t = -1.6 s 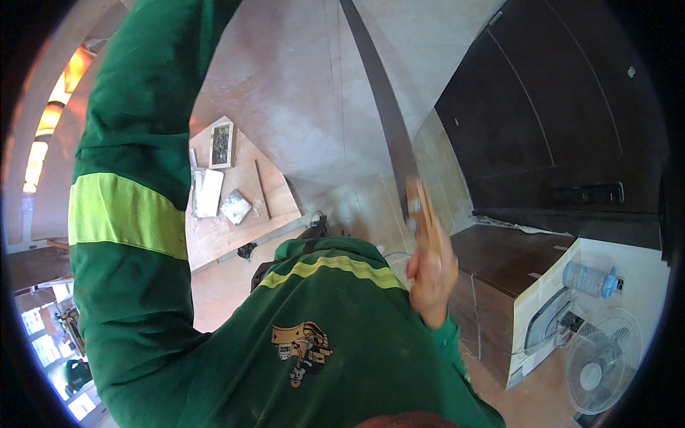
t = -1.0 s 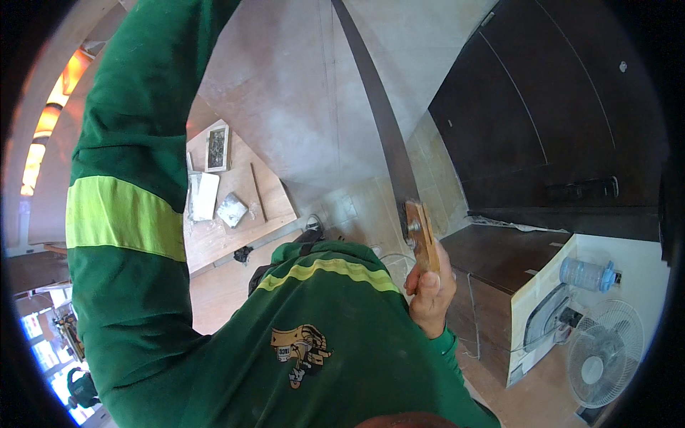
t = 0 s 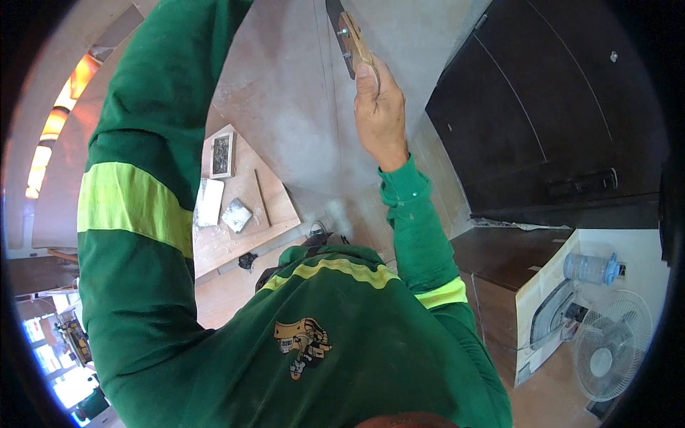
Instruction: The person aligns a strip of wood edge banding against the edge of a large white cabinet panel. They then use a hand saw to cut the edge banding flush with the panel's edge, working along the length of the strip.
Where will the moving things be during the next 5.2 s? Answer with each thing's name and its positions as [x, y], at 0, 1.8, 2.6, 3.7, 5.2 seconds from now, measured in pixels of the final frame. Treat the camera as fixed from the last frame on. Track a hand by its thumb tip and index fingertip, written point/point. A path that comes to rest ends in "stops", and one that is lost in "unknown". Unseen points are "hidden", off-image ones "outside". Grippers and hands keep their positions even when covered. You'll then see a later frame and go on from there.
hand saw with wooden handle: [338, 18] [371, 100] [345, 26] [372, 109] [338, 25]
right hand: [366, 88]/[366, 71] [399, 185]/[403, 160] [359, 79]/[366, 60] [397, 205]/[405, 177] [360, 81]/[367, 65]

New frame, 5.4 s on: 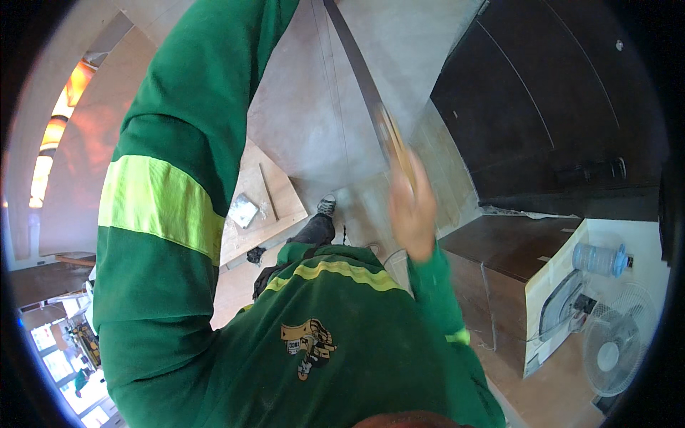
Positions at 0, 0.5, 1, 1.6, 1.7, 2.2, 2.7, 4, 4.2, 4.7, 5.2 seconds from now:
hand saw with wooden handle: [367, 86] [336, 15] [356, 54] [374, 89] [338, 20] [378, 104] [391, 133] [385, 133] [357, 64] [392, 149] [355, 60]
right hand: [397, 185]/[404, 157] [358, 75]/[369, 57] [383, 131]/[386, 110] [408, 181]/[412, 149] [367, 83]/[374, 66] [411, 196]/[419, 165] [420, 222]/[425, 193] [412, 215]/[416, 182] [389, 147]/[393, 121] [417, 232]/[423, 204] [386, 145]/[391, 122]

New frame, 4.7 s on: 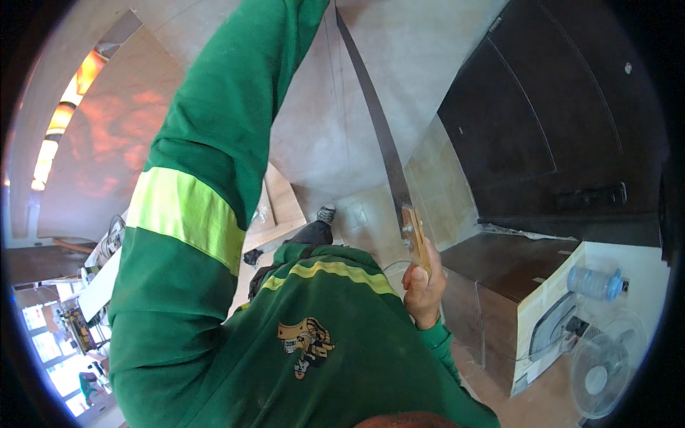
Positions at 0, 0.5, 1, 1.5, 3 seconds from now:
hand saw with wooden handle: [393, 166] [361, 75] [343, 25] [357, 65] [351, 42]
right hand: [411, 249]/[419, 222] [386, 162]/[394, 139] [365, 90]/[373, 73] [380, 151]/[389, 127] [377, 108]/[379, 92]

